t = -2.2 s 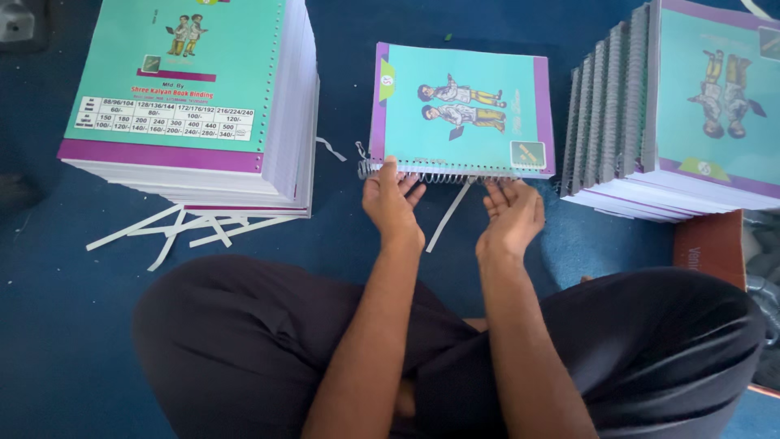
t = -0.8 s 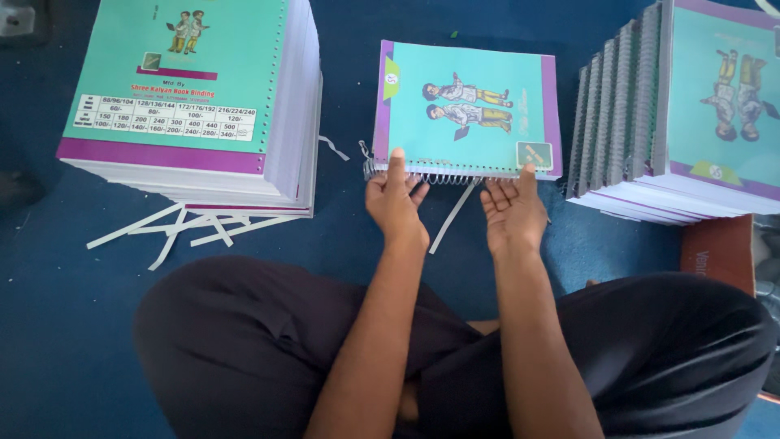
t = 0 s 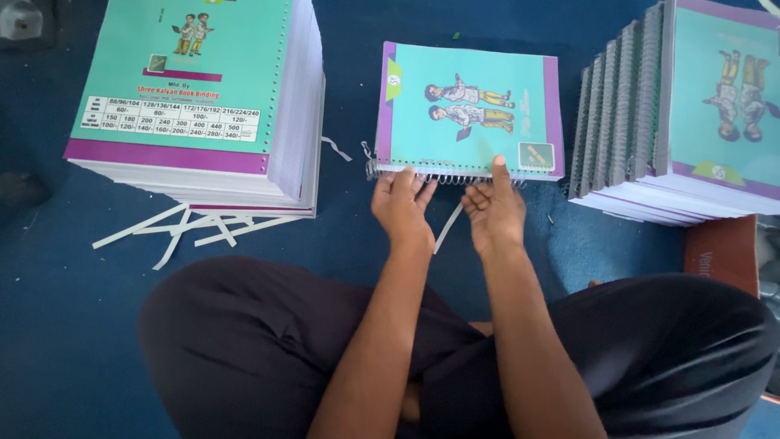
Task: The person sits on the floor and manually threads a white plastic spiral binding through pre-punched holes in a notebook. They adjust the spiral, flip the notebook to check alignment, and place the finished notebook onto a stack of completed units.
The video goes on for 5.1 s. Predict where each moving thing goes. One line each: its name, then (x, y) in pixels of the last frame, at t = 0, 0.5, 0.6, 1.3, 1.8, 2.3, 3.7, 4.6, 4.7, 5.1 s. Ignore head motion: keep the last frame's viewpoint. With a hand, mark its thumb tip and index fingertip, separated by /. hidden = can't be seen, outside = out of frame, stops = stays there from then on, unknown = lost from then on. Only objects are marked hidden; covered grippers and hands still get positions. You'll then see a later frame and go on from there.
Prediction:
left hand: (407, 166)/(406, 164) (401, 162)/(405, 167) (406, 165)/(407, 167) (410, 159)/(401, 172) (404, 162)/(398, 173) (402, 161)/(396, 177) (434, 165)/(420, 164) (449, 176)/(427, 161) (453, 175)/(428, 161) (418, 169)/(418, 164)
right hand: (500, 159)/(488, 173) (474, 164)/(469, 176) (477, 166)/(464, 171) (456, 177)/(457, 166) (456, 175)/(460, 166) (465, 175)/(468, 166) (532, 185)/(522, 183) (535, 163)/(511, 182) (539, 165)/(509, 173) (494, 163)/(489, 177)

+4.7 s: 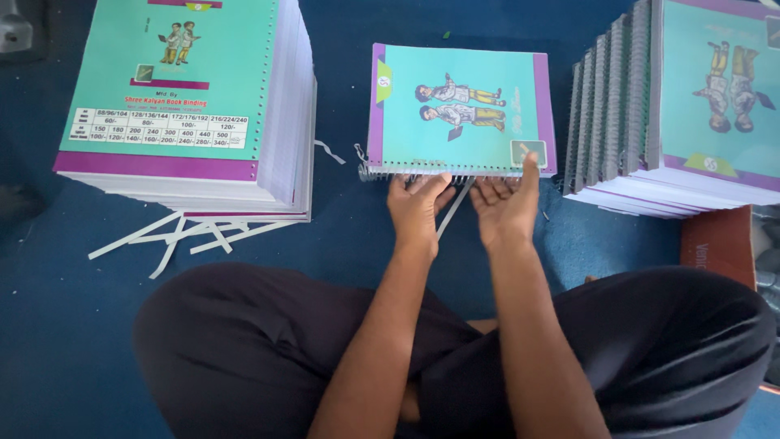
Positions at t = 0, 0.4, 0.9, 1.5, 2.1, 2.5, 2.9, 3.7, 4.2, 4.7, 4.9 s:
left hand: (446, 173)/(422, 159) (411, 167)/(411, 163) (402, 159)/(399, 174) (402, 147)/(399, 165) (431, 158)/(427, 164) (427, 162)/(423, 160) (424, 162)/(419, 160) (394, 167)/(394, 159) (392, 167)/(392, 160) (384, 152)/(398, 163) (390, 159)/(392, 158)
right hand: (534, 160)/(505, 169) (488, 159)/(485, 173) (503, 171)/(500, 168) (487, 170)/(492, 165) (496, 168)/(489, 169) (519, 177)/(510, 175) (523, 177)/(518, 182) (538, 160)/(513, 176) (534, 152)/(501, 176) (472, 170)/(468, 170) (480, 159)/(467, 173)

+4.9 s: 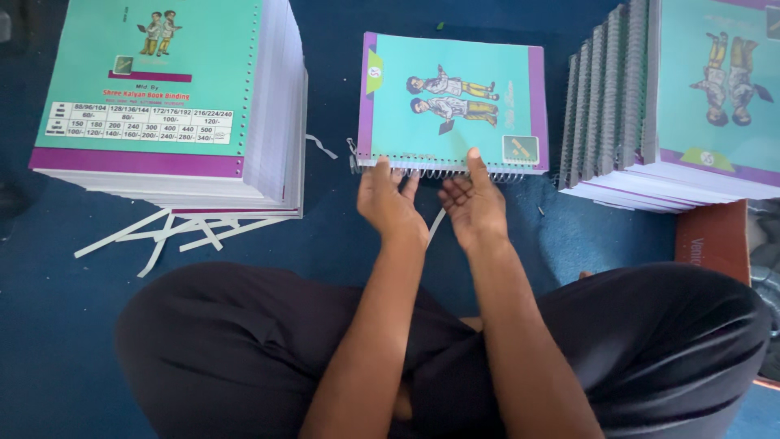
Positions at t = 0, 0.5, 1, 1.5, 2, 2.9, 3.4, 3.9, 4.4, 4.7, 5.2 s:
left hand: (381, 154)/(384, 154) (366, 156)/(376, 154) (366, 145)/(372, 164) (375, 139)/(375, 165) (384, 149)/(384, 168) (374, 160)/(382, 156) (375, 157)/(382, 160) (379, 159)/(383, 160) (378, 157)/(382, 155) (370, 159)/(376, 155) (372, 162)/(376, 154)
right hand: (474, 155)/(461, 169) (473, 152)/(470, 165) (494, 166)/(492, 162) (522, 164)/(502, 161) (500, 161)/(493, 159) (475, 152)/(473, 165) (476, 158)/(478, 169) (521, 181)/(508, 173) (526, 172)/(522, 175) (530, 161)/(516, 173) (535, 150)/(510, 168)

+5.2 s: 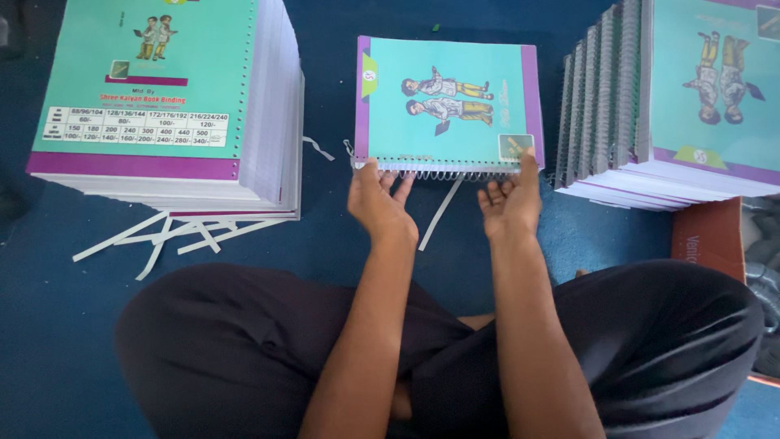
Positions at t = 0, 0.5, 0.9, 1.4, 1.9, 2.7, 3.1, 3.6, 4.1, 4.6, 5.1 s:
left hand: (370, 163)/(375, 156) (367, 148)/(388, 159) (372, 154)/(378, 171) (442, 165)/(428, 155) (390, 156)/(397, 152) (384, 152)/(390, 163) (390, 159)/(389, 163) (384, 151)/(393, 158) (377, 141)/(388, 157) (418, 150)/(412, 164) (391, 146)/(387, 169)
right hand: (532, 151)/(508, 169) (546, 148)/(505, 162) (528, 158)/(507, 168) (477, 165)/(476, 160) (469, 163)/(472, 163) (501, 155)/(489, 164) (510, 155)/(497, 162) (479, 156)/(482, 164) (467, 166)/(471, 161) (487, 164)/(488, 164) (528, 172)/(521, 170)

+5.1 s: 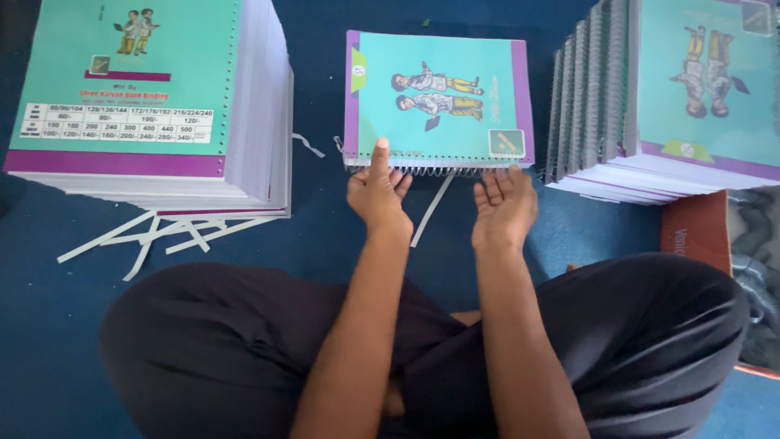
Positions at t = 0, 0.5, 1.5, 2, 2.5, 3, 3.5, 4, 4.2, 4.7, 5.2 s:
left hand: (382, 143)/(379, 167) (377, 144)/(378, 165) (357, 148)/(360, 164) (393, 152)/(396, 157) (373, 162)/(376, 158) (375, 145)/(377, 162) (366, 136)/(368, 161) (420, 149)/(417, 167) (371, 153)/(378, 147) (368, 137)/(373, 160) (361, 143)/(370, 161)
right hand: (519, 167)/(512, 166) (522, 168)/(520, 168) (529, 157)/(507, 160) (522, 152)/(491, 165) (464, 145)/(455, 166) (452, 156)/(450, 160) (474, 161)/(464, 159) (477, 161)/(470, 161) (478, 151)/(472, 165) (492, 158)/(480, 158) (497, 156)/(482, 159)

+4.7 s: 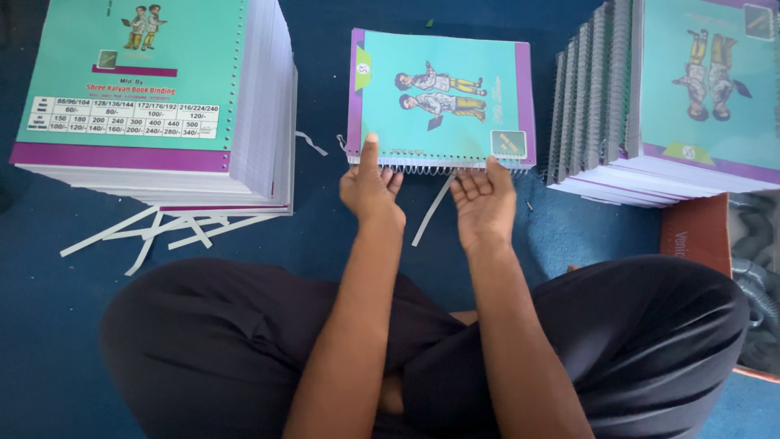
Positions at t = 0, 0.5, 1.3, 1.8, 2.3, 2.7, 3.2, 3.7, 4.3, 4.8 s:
left hand: (372, 136)/(376, 160) (365, 142)/(374, 161) (398, 148)/(395, 152) (396, 149)/(390, 149) (378, 154)/(374, 148) (381, 156)/(371, 145) (382, 154)/(373, 146) (382, 155)/(374, 146) (377, 155)/(377, 149) (378, 155)/(380, 151)
right hand: (495, 159)/(482, 159) (499, 157)/(485, 160) (526, 173)/(525, 172) (532, 162)/(519, 165) (532, 164)/(521, 167) (530, 171)/(525, 169) (532, 166)/(526, 168) (537, 169)/(529, 169) (535, 163)/(519, 167) (534, 160)/(515, 169)

